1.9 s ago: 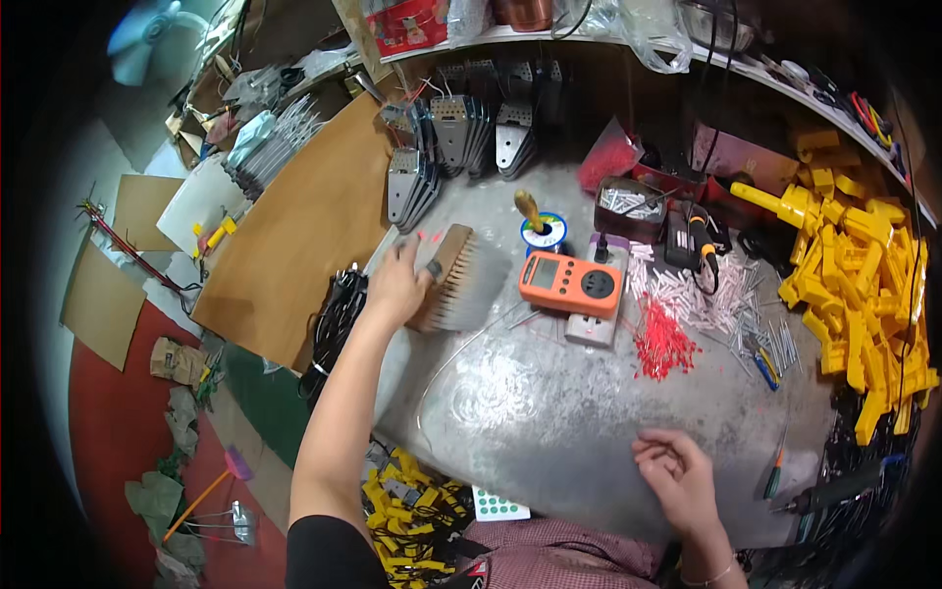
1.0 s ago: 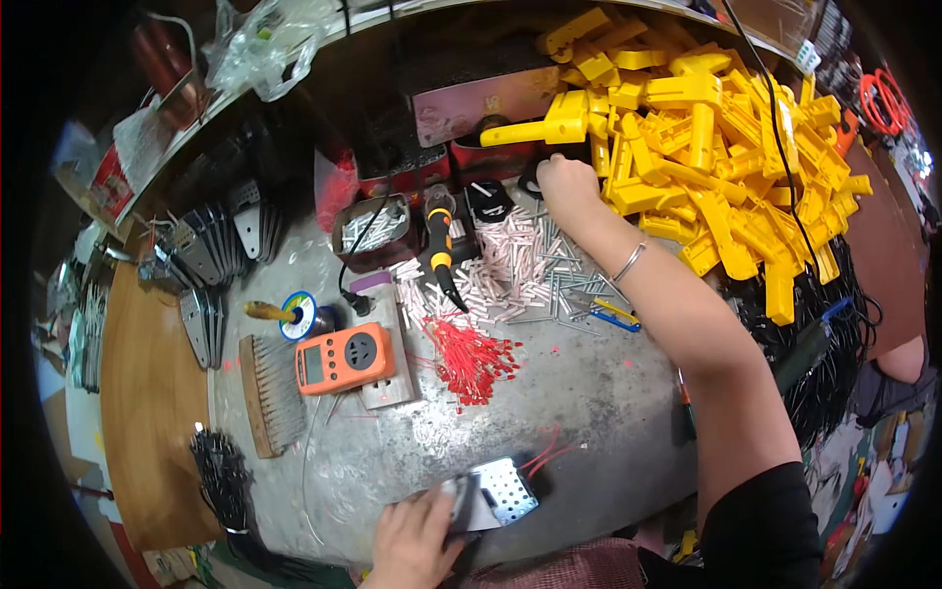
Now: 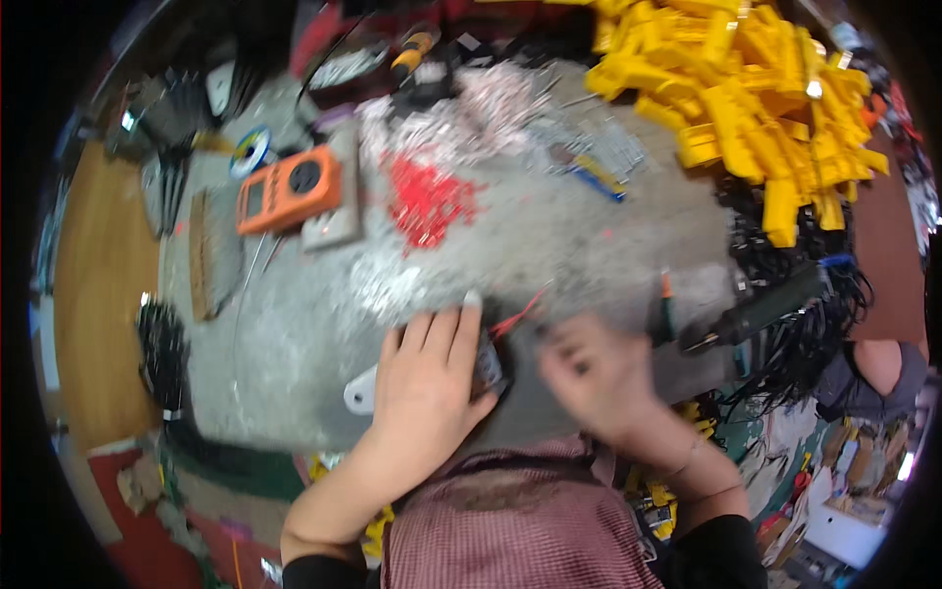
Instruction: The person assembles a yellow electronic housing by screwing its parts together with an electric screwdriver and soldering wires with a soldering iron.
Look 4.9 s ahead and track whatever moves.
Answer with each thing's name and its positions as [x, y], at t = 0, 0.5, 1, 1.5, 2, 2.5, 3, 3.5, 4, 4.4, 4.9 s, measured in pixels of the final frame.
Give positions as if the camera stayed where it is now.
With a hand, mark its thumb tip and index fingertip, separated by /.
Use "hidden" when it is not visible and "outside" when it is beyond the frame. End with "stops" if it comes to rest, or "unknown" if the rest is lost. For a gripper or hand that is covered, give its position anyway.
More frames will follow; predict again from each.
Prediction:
perforated metal heating plate with red wires: [478, 368] [454, 376] [443, 382] [454, 379] stops
black plastic ring spacer: [548, 342] [510, 370] [500, 367] [489, 363] stops
yellow plastic housing half: hidden hidden hidden [851, 58] [395, 271] [375, 282] [390, 302] [424, 350] [460, 323] [458, 338] [460, 334]
long silver screw: hidden hidden hidden hidden hidden hidden [517, 321] [541, 334] [455, 352] [488, 343] [491, 338]
left hand: [475, 396]/[467, 304] [483, 402]/[490, 335] [490, 391]/[488, 321] [466, 399]/[413, 308] [379, 313]/[415, 261] [388, 339]/[403, 284] [409, 360]/[403, 299] [443, 369]/[403, 314] [463, 376]/[427, 295] [458, 368]/[424, 309] [469, 365]/[433, 312]
right hand: [543, 356]/[555, 343] [526, 368]/[540, 363] [770, 198]/[760, 198] [847, 79]/[841, 80] [625, 156]/[625, 131] [561, 173]/[557, 155] [498, 274]/[488, 236] [522, 312]/[524, 279] [486, 343]/[482, 319] [539, 324]/[553, 299] [546, 323]/[577, 308]

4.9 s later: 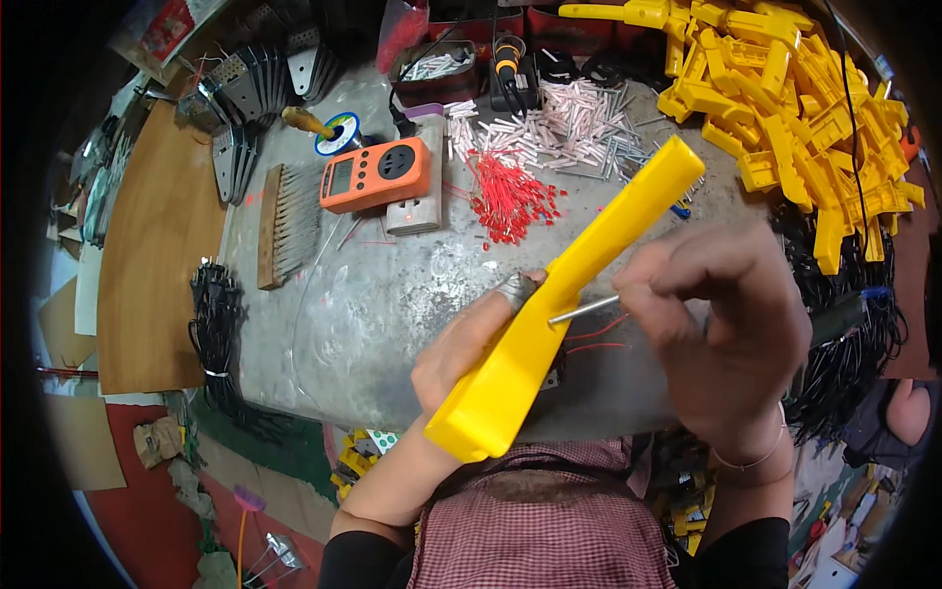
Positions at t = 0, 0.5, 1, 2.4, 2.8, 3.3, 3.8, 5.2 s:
perforated metal heating plate with red wires: [548, 371] [548, 371] [529, 366] [488, 352] [476, 357] [475, 355] [474, 370] [489, 367]
yellow plastic housing half: [542, 317] [506, 273] [596, 343] [593, 344] [591, 349] [584, 345] stops
dark green electric screwdriver: [832, 317] [832, 317] [832, 317] [826, 321] [836, 346] [759, 307] [735, 309] [744, 306]
left hand: [544, 349]/[522, 292] [518, 355]/[506, 280] [539, 399]/[546, 317] [539, 399]/[600, 343] [541, 399]/[592, 331] [544, 401]/[603, 318] [548, 377]/[558, 314] [482, 15]/[472, 22]
right hand: [630, 304]/[664, 284] [630, 313]/[596, 272] [642, 358]/[639, 325] [790, 324]/[839, 323] [875, 350]/[850, 286] [810, 308]/[782, 280] [788, 308]/[765, 277] [773, 318]/[754, 286]

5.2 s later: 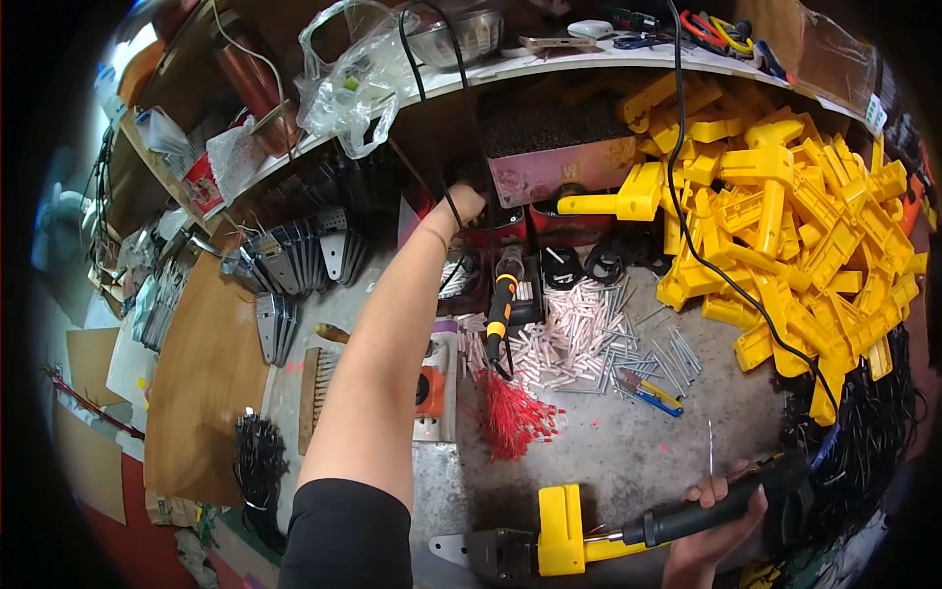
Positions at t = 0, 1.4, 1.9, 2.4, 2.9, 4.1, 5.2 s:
yellow plastic housing half: [570, 539] [570, 539] [570, 539] [570, 539] [570, 539] [559, 544] [548, 548]
dark green electric screwdriver: [706, 511] [739, 500] [741, 496] [748, 493] [751, 484] [745, 495] [762, 501]
left hand: [483, 197]/[475, 204] [513, 495]/[513, 489] [477, 514]/[503, 476] [425, 483]/[427, 477] [412, 465]/[412, 456] [503, 554]/[508, 540] [511, 570]/[507, 536]
right hand: [759, 487]/[741, 461] [771, 501]/[755, 472] [768, 500]/[752, 471] [771, 499]/[756, 470] [771, 489]/[754, 465] [769, 491]/[745, 472] [789, 504]/[765, 473]

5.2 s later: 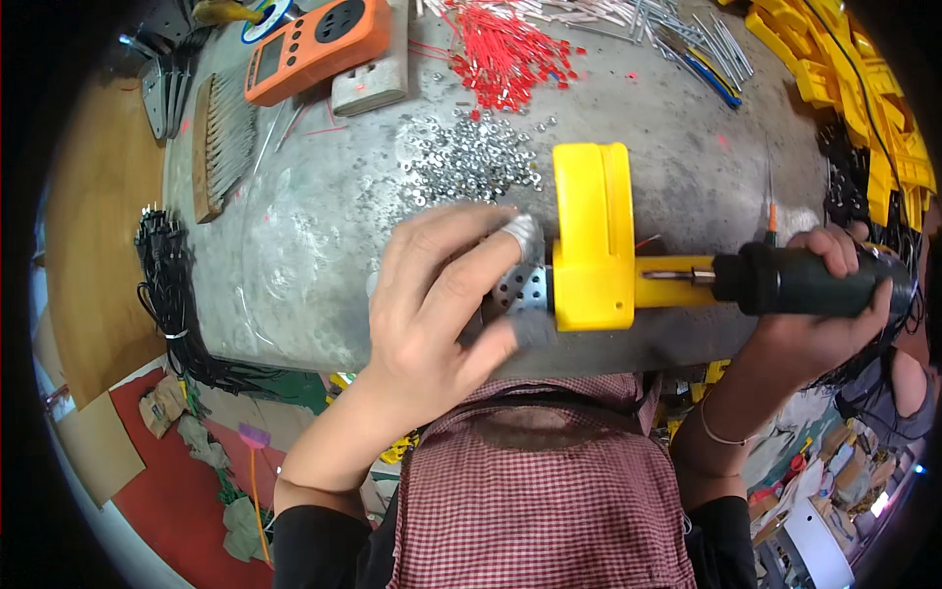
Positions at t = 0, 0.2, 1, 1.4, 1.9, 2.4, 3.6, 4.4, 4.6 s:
perforated metal heating plate with red wires: [500, 290] [503, 303] [483, 293] [483, 293] [474, 290] [499, 266] hidden [423, 289] [423, 289]
black plastic ring spacer: [551, 287] [549, 298] [558, 287] [558, 287] [553, 288] hidden hidden [463, 278] [463, 278]
yellow plastic housing half: [603, 262] [606, 265] [613, 262] [613, 262] [609, 265] [601, 252] [488, 289] [536, 282] [536, 282]
dark green electric screwdriver: [807, 283] [792, 314] [782, 316] [789, 306] [784, 316] [786, 325] [830, 261] stops
black power cord with plug: hidden hidden hidden hidden hidden hidden hidden [899, 241] [876, 255]
left hand: [526, 315]/[522, 240] [540, 337]/[530, 242] [404, 244]/[405, 205] [411, 204]/[409, 198] [522, 343]/[515, 326] [505, 325]/[508, 308] [363, 297]/[363, 234] [655, 464]/[704, 335] [593, 431]/[627, 392]
right hand: [884, 289]/[861, 233] [874, 320]/[854, 272] [852, 321]/[836, 268] [858, 316]/[840, 263] [854, 328]/[837, 282] [853, 321]/[827, 282] [907, 280]/[912, 284] unknown

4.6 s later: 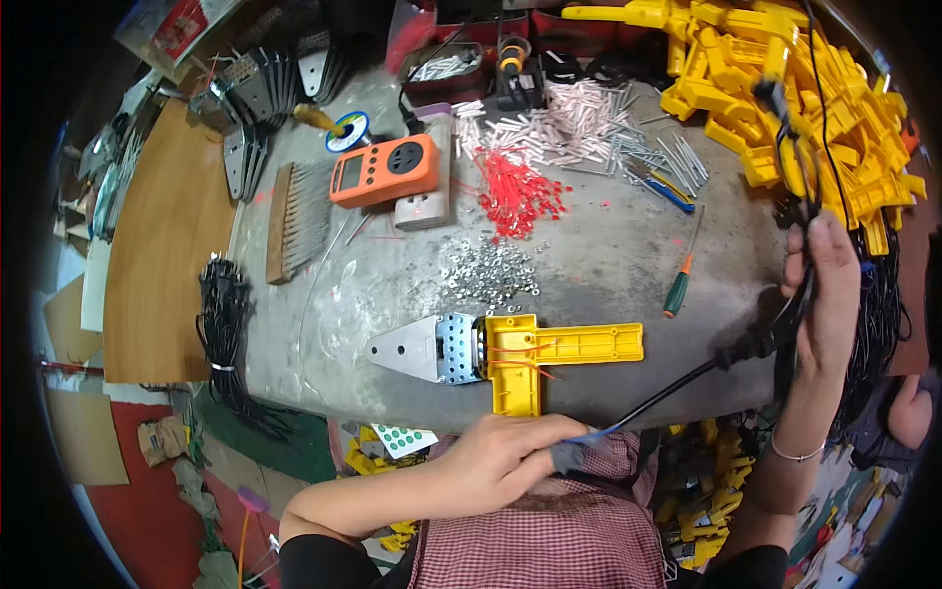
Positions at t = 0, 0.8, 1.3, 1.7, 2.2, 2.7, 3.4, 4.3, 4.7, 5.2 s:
black power cord with plug: [792, 287] [738, 267] [732, 263] [725, 272] [726, 270] [742, 258] [742, 251] [736, 254] [735, 256] [718, 267]
small white insulating sleeve: hidden hidden hidden [535, 267] hidden hidden [667, 304] [666, 300] [675, 300] [634, 325]
left hand: [573, 464]/[600, 435] [522, 169]/[549, 147] [558, 234]/[587, 189] [561, 292]/[533, 214] [531, 310]/[535, 248] [585, 366]/[624, 312] [570, 155]/[596, 139] [576, 174]/[597, 160] [584, 197]/[610, 161] [544, 287]/[518, 220]
right hand: [813, 227]/[799, 221] [629, 353]/[628, 358] [626, 321]/[623, 326] [602, 325]/[603, 328] [601, 332]/[609, 337] [577, 359]/[609, 260] [649, 309]/[648, 321] [650, 301]/[650, 312] [655, 303]/[655, 313] [604, 319]/[611, 324]

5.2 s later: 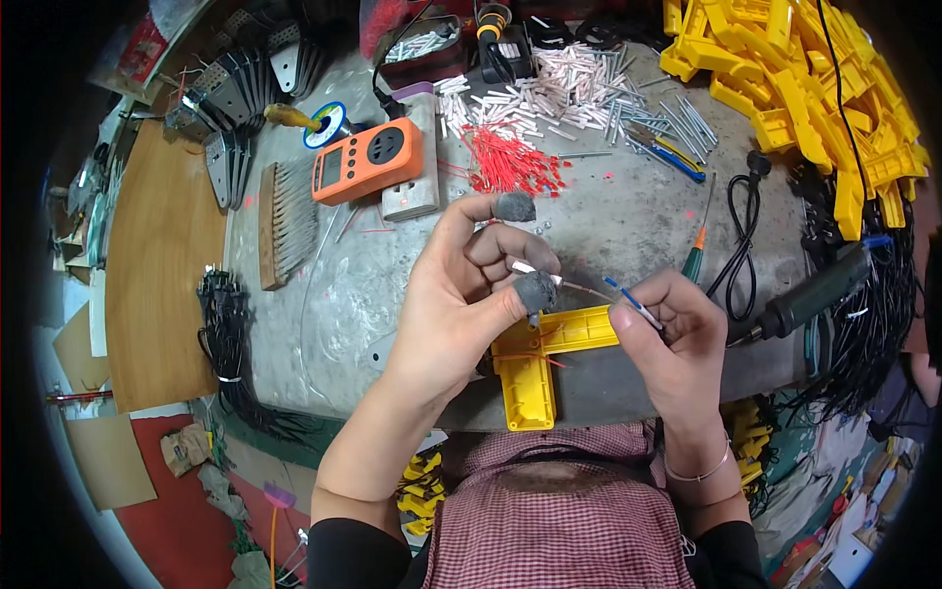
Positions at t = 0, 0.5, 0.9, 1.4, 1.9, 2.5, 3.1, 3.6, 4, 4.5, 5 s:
perforated metal heating plate with red wires: [449, 358] [449, 358] [449, 358] [449, 358] [455, 358] [391, 358] stops
yellow plastic housing half: [537, 348] [537, 348] [537, 348] [537, 348] [524, 344] [503, 352] stops
black power cord with plug: [740, 250] [740, 251] [729, 252] [729, 248] [740, 234] [742, 235] [737, 250] [677, 275] [666, 285] [670, 273] [660, 277]
small white insulating sleeve: [649, 317] [634, 330] [597, 345] hidden hidden hidden hidden hidden hidden hidden hidden
small white insulating sleeve: [534, 272] [541, 302] [580, 347] hidden hidden hidden hidden hidden hidden hidden hidden
indicator light with red leads: hidden hidden hidden hidden hidden hidden [600, 277] [570, 351] [488, 365] [447, 333] [471, 358]
left hand: [547, 282]/[513, 206] [549, 322]/[527, 231] [577, 367]/[566, 256] [395, 380]/[413, 326] [456, 397]/[464, 309] [552, 209]/[564, 192] [529, 315]/[536, 281] [504, 369]/[517, 340] [456, 388]/[420, 320] [421, 366]/[392, 300] [432, 372]/[412, 319]
right hand: [615, 312]/[624, 316] [603, 329]/[613, 331] [618, 357]/[631, 346] [594, 392]/[599, 376] [606, 391]/[598, 393] [584, 419]/[591, 410] [574, 347]/[576, 312] [558, 356]/[561, 346] [563, 377]/[563, 371] [497, 381]/[520, 371] [529, 375]/[523, 354]

